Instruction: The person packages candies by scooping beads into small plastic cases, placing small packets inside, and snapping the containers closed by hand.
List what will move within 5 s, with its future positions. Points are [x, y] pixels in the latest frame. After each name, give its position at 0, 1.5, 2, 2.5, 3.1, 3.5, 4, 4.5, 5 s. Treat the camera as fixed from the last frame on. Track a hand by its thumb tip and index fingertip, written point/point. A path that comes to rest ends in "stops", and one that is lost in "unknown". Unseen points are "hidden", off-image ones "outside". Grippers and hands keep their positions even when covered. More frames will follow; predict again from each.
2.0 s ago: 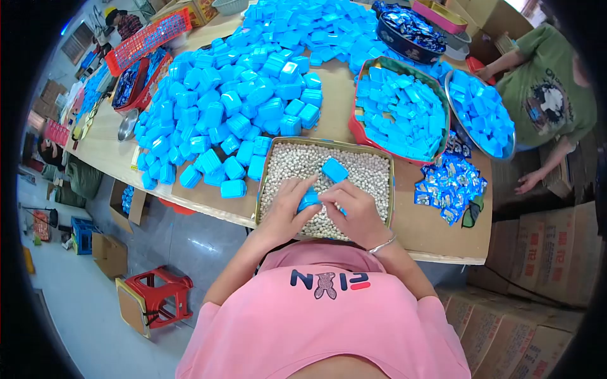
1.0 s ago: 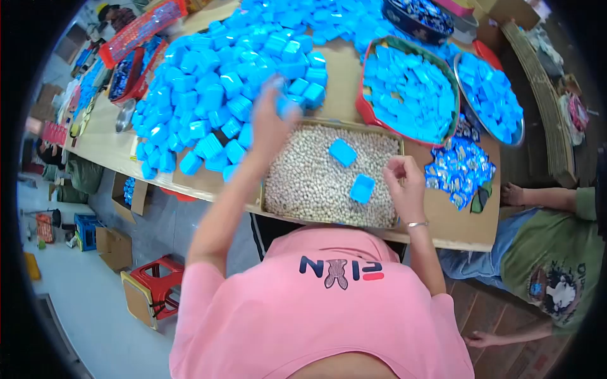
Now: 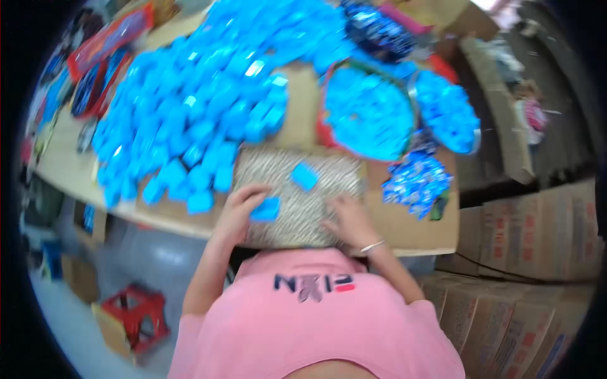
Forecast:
blue plastic case base: [266, 209] [290, 211] [295, 216] [291, 212] [294, 207] [300, 212] [303, 207] [311, 214] [318, 222]
blue plastic inner tray: [304, 176] [304, 176] [304, 176] [304, 176] [337, 208] [332, 194] [334, 196] [324, 207] [319, 217]
pinch of white beads: hidden [291, 213] [293, 216] [293, 214] [294, 207] [299, 212] [304, 208] [310, 218] hidden
left hand: [263, 199]/[268, 188] [287, 205]/[293, 199] [287, 202]/[296, 200] [292, 210]/[293, 200] [298, 220]/[297, 197] [303, 228]/[302, 200] [303, 225]/[307, 199] [307, 231]/[311, 202] [316, 235]/[322, 207]
right hand: [325, 224]/[326, 203] [326, 229]/[320, 221] [310, 216]/[304, 210] [321, 201]/[318, 191] [337, 214]/[336, 200] [337, 205]/[339, 202] [342, 207]/[344, 205] [334, 222]/[334, 219] [333, 227]/[329, 228]

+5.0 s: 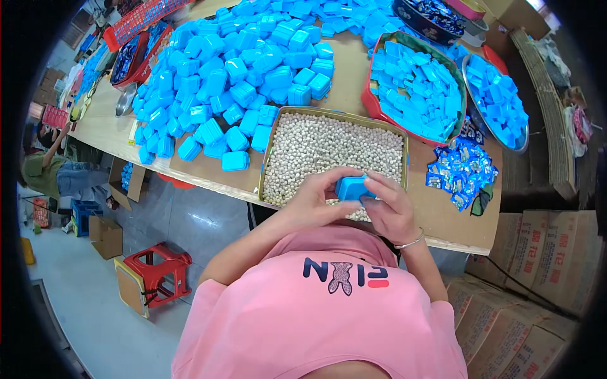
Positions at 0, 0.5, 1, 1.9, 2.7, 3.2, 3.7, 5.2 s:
blue plastic case base: [351, 190] [350, 189] [348, 181] [342, 184] [345, 192] [340, 182] [321, 170] [315, 170]
small blue foil packet: hidden hidden [437, 175] [423, 185] [356, 185] [340, 179] [322, 170] [315, 169]
left hand: [348, 205]/[358, 176] [356, 203]/[359, 177] [348, 181]/[352, 171] [340, 174]/[346, 170] [341, 175]/[352, 171] [332, 168]/[344, 164] [325, 170]/[327, 157] [320, 177]/[319, 157]
right hand: [367, 200]/[362, 199] [364, 196]/[362, 186] [434, 180]/[435, 172] [422, 186]/[430, 178] [358, 193]/[356, 179] [349, 174]/[349, 164] [348, 81]/[347, 76] [368, 174]/[367, 160]

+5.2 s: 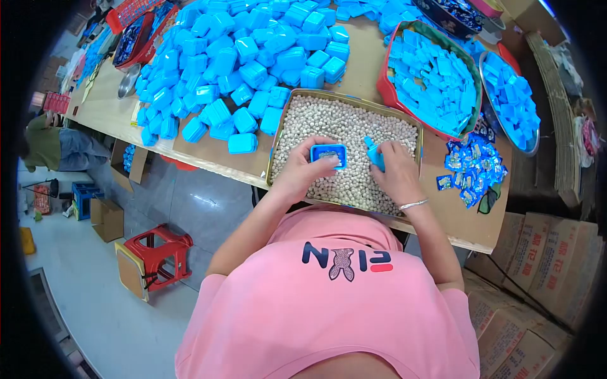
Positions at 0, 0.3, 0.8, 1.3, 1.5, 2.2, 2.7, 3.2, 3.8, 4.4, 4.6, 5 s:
blue plastic case base: [328, 157] [340, 163] [346, 175] [347, 173] [347, 177] [353, 161] [354, 168] [347, 161] [336, 163] [352, 168] [352, 163] [350, 153]
small blue foil packet: [328, 156] [340, 165] hidden hidden hidden hidden hidden hidden hidden hidden hidden hidden
blue plastic lid with tabs: [375, 154] [364, 160] [346, 171] [347, 169] [347, 172] [353, 170] [355, 173] [346, 169] [336, 166] [351, 170] [352, 163] [349, 154]
left hand: [333, 165]/[333, 144] [341, 183]/[344, 151] [349, 192]/[355, 160] [349, 189]/[357, 159] [347, 188]/[357, 159] [346, 183]/[352, 149] [360, 186]/[364, 157] [350, 175]/[348, 139] [338, 172]/[349, 142] [357, 174]/[365, 152] [358, 173]/[365, 152] [358, 164]/[361, 131]
right hand: [381, 164]/[381, 149] [372, 174]/[370, 158] [359, 186]/[353, 173] [361, 185]/[356, 173] [360, 188]/[354, 175] [360, 186]/[364, 147] [354, 192]/[368, 155] [345, 184]/[360, 158] [360, 174]/[359, 167] [367, 169]/[370, 166] [368, 167]/[371, 164] [510, 102]/[512, 98]

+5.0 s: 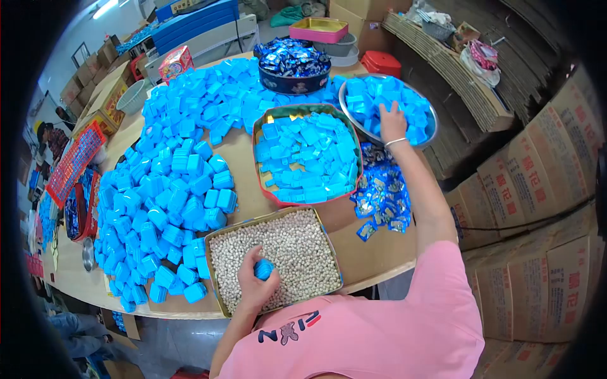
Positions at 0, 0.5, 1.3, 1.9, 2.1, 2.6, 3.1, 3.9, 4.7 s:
blue plastic case base: [264, 269] [163, 221] hidden hidden hidden hidden hidden hidden hidden
blue plastic lid with tabs: [264, 270] [164, 222] hidden hidden hidden hidden hidden hidden hidden
blue plastic case base: hidden hidden [278, 281] [261, 295] [261, 292] [268, 287] [265, 288] [259, 283] [262, 283]
pinch of white beads: hidden hidden hidden hidden [293, 275] [268, 288] [264, 287] [260, 284] [261, 283]
left hand: [274, 273]/[261, 248] [175, 217]/[157, 208] [186, 228]/[182, 218] [255, 296]/[260, 283] [257, 293]/[261, 279] [257, 287]/[266, 274] [265, 290]/[265, 276] [260, 282]/[260, 273] [265, 287]/[264, 274]
right hand: [383, 116]/[383, 110] [391, 121]/[390, 117] [282, 272]/[274, 270] [305, 278]/[293, 267] [300, 280]/[287, 271] [286, 283]/[273, 276] [303, 268]/[296, 265] [228, 153]/[225, 150] [247, 189]/[249, 186]

